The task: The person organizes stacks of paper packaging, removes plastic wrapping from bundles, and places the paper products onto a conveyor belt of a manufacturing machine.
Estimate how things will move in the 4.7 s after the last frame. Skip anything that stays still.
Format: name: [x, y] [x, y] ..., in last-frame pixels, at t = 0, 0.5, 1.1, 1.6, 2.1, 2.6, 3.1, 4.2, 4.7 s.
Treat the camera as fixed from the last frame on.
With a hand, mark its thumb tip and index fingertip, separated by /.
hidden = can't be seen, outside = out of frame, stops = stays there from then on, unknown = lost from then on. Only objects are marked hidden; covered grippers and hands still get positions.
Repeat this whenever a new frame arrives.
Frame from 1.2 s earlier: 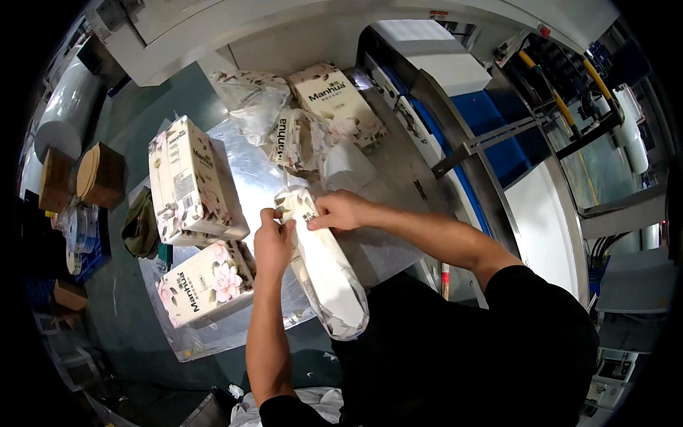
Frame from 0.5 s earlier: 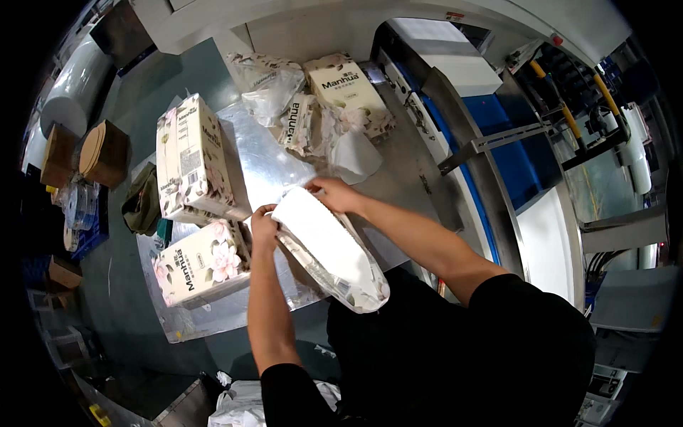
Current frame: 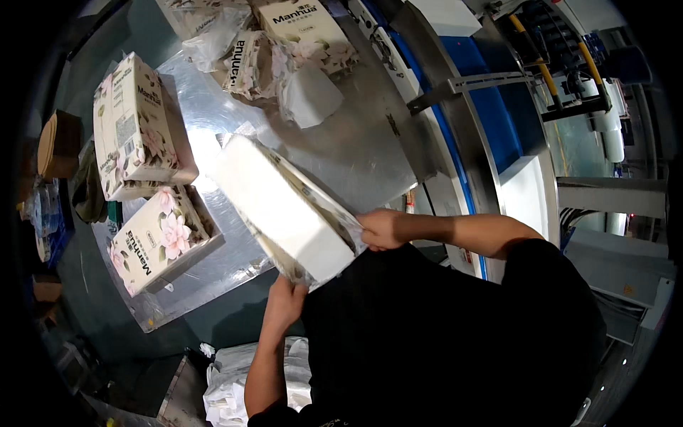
white paper towel stack: [284, 207] [264, 193] [255, 213] [290, 196] [296, 231] [269, 216] [259, 212] [267, 215] [267, 215]
floral plastic wrapper: [297, 219] [281, 194] [234, 222] [284, 159] [305, 172] [289, 109] [265, 125] [267, 119] [243, 107]
loose white paper sheet: hidden hidden hidden hidden hidden hidden [207, 166] [197, 132] [182, 120]
left hand: [305, 280]/[299, 267] [284, 253]/[279, 243] [252, 285]/[282, 269] [218, 185]/[202, 180] [246, 182]/[222, 186] [252, 186]/[225, 183] [251, 188]/[221, 181] stops
right hand: [358, 239]/[360, 236] [325, 230]/[314, 221] [243, 124]/[239, 129] [362, 177]/[349, 139] [368, 160]/[357, 153] [360, 72]/[347, 48] [218, 132]/[207, 130] [205, 107]/[209, 102] [251, 151]/[251, 145]

